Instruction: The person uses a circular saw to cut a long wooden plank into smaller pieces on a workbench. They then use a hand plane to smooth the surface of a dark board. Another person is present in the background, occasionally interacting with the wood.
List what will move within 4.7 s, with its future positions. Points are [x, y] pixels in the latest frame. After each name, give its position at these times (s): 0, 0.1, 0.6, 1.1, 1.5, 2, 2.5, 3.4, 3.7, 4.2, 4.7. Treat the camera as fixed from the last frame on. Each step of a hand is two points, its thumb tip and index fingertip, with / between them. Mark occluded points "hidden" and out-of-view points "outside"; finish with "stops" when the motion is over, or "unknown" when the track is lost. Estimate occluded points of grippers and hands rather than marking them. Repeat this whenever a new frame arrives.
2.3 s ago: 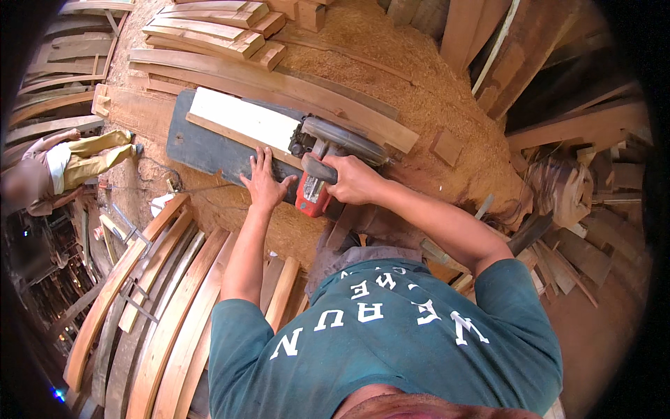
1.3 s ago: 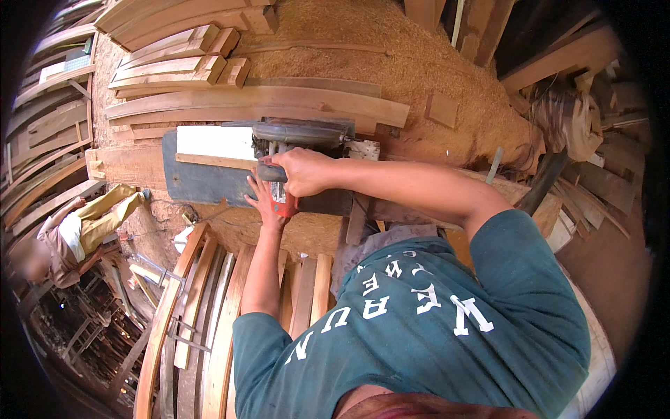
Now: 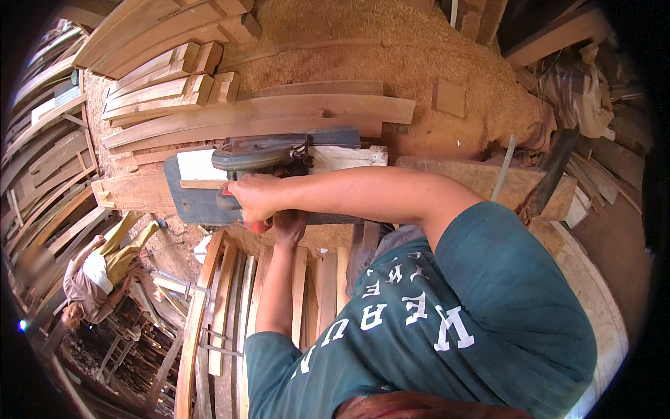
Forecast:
red and grey circular saw: [258, 176] [255, 174] [239, 175] [227, 174] [220, 174] [215, 176] [236, 172] [287, 177] [344, 184] [442, 184] [449, 186]
wide dark grey board: [218, 207] [217, 208] [205, 206] [198, 207] [194, 206] [241, 215] [217, 208] [245, 200] [255, 203] [272, 202] [280, 210]
left hand: [306, 202]/[289, 186] [308, 203]/[286, 187] [305, 211]/[296, 195] [301, 210]/[295, 194] [285, 204]/[293, 189] [310, 208]/[287, 189] [306, 200]/[270, 191] [303, 199]/[272, 183] [304, 194]/[264, 181] [301, 194]/[262, 180] [442, 211]/[444, 188]
right hand: [250, 213]/[233, 193] [248, 215]/[230, 194] [237, 217]/[218, 196] [228, 216]/[206, 195] [210, 210]/[208, 203] [203, 207]/[197, 196] [233, 203]/[216, 190] [294, 212]/[279, 187] [364, 214]/[347, 198] [462, 213]/[449, 194] [502, 204]/[515, 152]

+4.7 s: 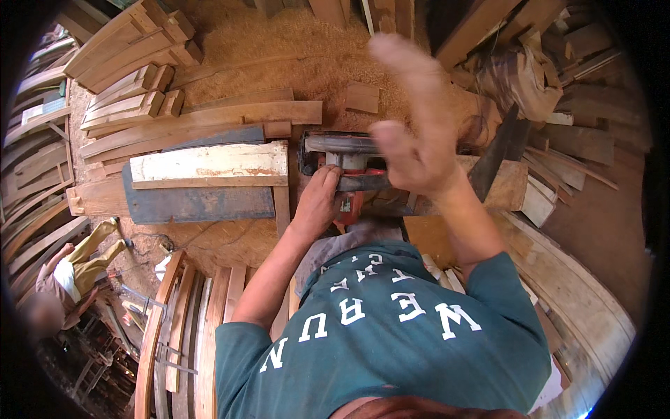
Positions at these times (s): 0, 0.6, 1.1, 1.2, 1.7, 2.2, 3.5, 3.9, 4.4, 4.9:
red and grey circular saw: [349, 168] [345, 174] [337, 172] [341, 170] [332, 164] [291, 168] [272, 164] [269, 164] [243, 164] [212, 161]
wide dark grey board: [201, 199] [201, 199] [201, 199] [201, 199] [193, 196] [190, 190] [188, 189] [184, 187] [172, 192] [175, 193]
left hand: [345, 194]/[341, 169] [343, 187]/[343, 166] [344, 197]/[343, 170] [336, 198]/[322, 169] [264, 180]/[226, 172] [244, 184]/[204, 183] [238, 193]/[198, 186] [242, 192]/[199, 187] [245, 188]/[203, 184] [248, 195]/[218, 184]
right hand: [354, 143]/[352, 86] [323, 118]/[336, 67] [334, 162]/[332, 124] [353, 191]/[349, 161] [349, 199]/[341, 174] [302, 201]/[295, 180] [273, 206]/[272, 190] [278, 202]/[272, 185] [254, 192]/[248, 176] [215, 193]/[210, 176]

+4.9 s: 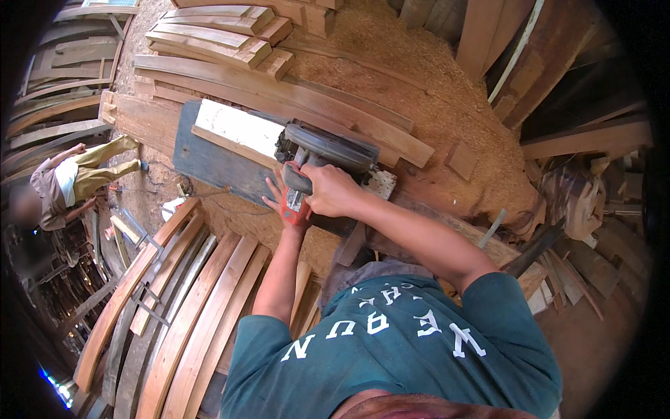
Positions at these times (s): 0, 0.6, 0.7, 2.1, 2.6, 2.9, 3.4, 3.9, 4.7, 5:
red and grey circular saw: [316, 166] [274, 150] [271, 148] [234, 136] [328, 112] [487, 160] [525, 204] [522, 181] [523, 174] [523, 183]
pale curved plank with end crosspiece: [262, 137] [262, 137] [262, 137] [262, 137] [272, 152] [320, 131] [417, 80] stops
wide dark grey board: [249, 173] [231, 169] [230, 167] [247, 184] [238, 188] [238, 188] [266, 172] [260, 166] [258, 197] [269, 175]
left hand: [314, 198]/[288, 173] [323, 196]/[290, 177] [321, 197]/[286, 178] [321, 206]/[290, 183] [313, 173]/[280, 169] [350, 154]/[325, 147] [299, 116]/[253, 131] [231, 126]/[207, 141] [242, 232]/[236, 220] [258, 207]/[256, 202]
right hand: [308, 201]/[306, 179] [265, 177]/[254, 155] [262, 176]/[250, 153] [219, 156]/[209, 142] [333, 136]/[334, 107] [489, 173]/[495, 153] [534, 217]/[539, 210] [527, 198]/[531, 185] [537, 184]/[543, 171] [537, 195]/[542, 185]

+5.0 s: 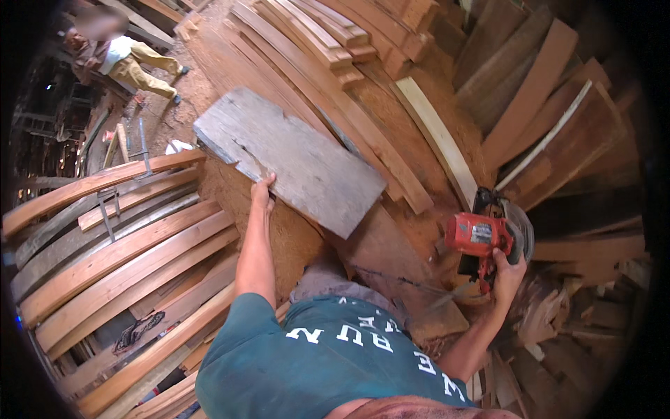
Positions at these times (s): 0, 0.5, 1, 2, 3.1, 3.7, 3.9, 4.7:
red and grey circular saw: [489, 236] [491, 245] [489, 257] [484, 239] [437, 220] [416, 218] [400, 220] [377, 218]
pale curved plank with end crosspiece: [440, 138] [440, 138] [433, 140] [318, 138] [313, 157] [315, 157] [315, 156] [307, 150]
wide dark grey board: [290, 159] [293, 156] [275, 164] stops
left hand: [272, 173]/[270, 170] [364, 137]/[362, 134] [434, 164]/[427, 165] [295, 142]/[297, 145] [308, 165]/[284, 153] [310, 164]/[287, 151] stops
right hand: [498, 249]/[504, 243] [493, 257]/[499, 252] [490, 272]/[497, 267] [487, 253]/[494, 246] [438, 237]/[443, 224] [412, 238]/[418, 223] [394, 243]/[399, 226] [375, 245]/[378, 228]

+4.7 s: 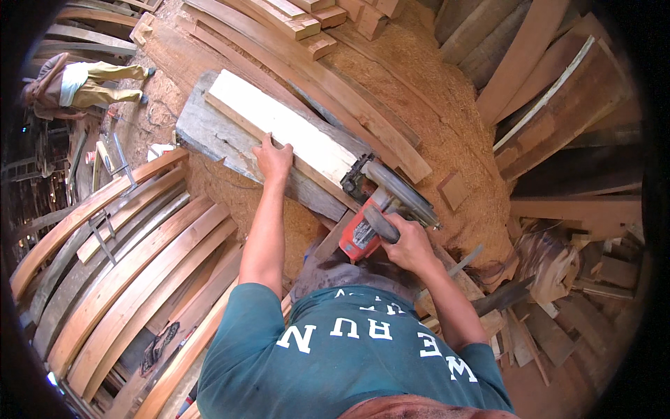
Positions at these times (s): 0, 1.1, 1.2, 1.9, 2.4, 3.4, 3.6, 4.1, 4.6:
red and grey circular saw: [380, 207] [382, 204] [381, 204] [403, 221] [382, 213] [359, 190] [353, 184] [336, 169] [323, 156]
pale curved plank with end crosspiece: [288, 134] [289, 131] [289, 131] [299, 132] [299, 133] [292, 115] stops
wide dark grey board: [254, 155] [262, 156] [264, 152] [262, 148] [260, 150] [258, 141] [257, 139] [253, 136] [247, 134]
left hand: [289, 145]/[267, 134] [263, 153]/[240, 168] [265, 152]/[240, 166] [300, 162]/[275, 123] [301, 160]/[267, 122] unknown
right hand: [381, 240]/[383, 219] [387, 236]/[385, 221] [386, 237]/[385, 221] [400, 255]/[404, 236] [380, 243]/[381, 226] [355, 220]/[355, 200] [347, 212]/[347, 194] [329, 199]/[329, 179] [313, 180]/[315, 162]

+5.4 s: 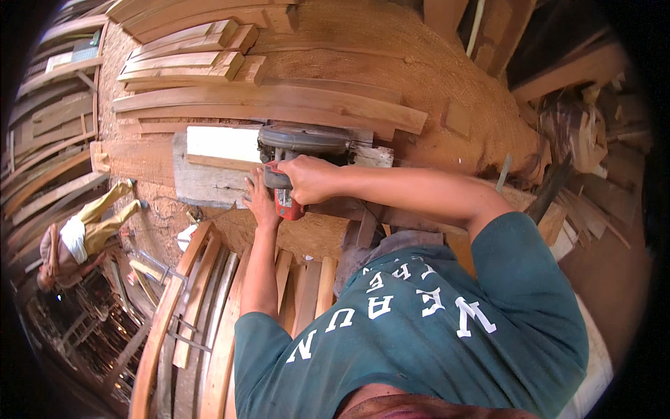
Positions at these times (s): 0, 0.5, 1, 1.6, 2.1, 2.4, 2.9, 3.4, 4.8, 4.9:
red and grey circular saw: [295, 159] [278, 159] [267, 155] [250, 156] [238, 153] [229, 155] [218, 153] [257, 155] [400, 179] [417, 183]
wide dark grey board: [239, 184] [234, 186] [225, 187] [212, 194] [202, 186] [197, 190] [234, 201] [231, 191] [265, 189] hidden
left hand: [283, 189]/[260, 169] [285, 202]/[271, 180] [286, 198]/[278, 183] [288, 198]/[275, 182] [288, 195]/[271, 177] [286, 196]/[272, 178] [289, 197]/[272, 177] [285, 191]/[273, 180] [282, 178]/[246, 173] unknown
right hand: [299, 193]/[280, 171] [276, 192]/[259, 169] [260, 193]/[244, 167] [245, 195]/[225, 169] [231, 192]/[217, 173] [220, 189]/[211, 174] [207, 182]/[203, 174] [247, 185]/[231, 167] [402, 231]/[399, 209] [420, 234]/[417, 212]

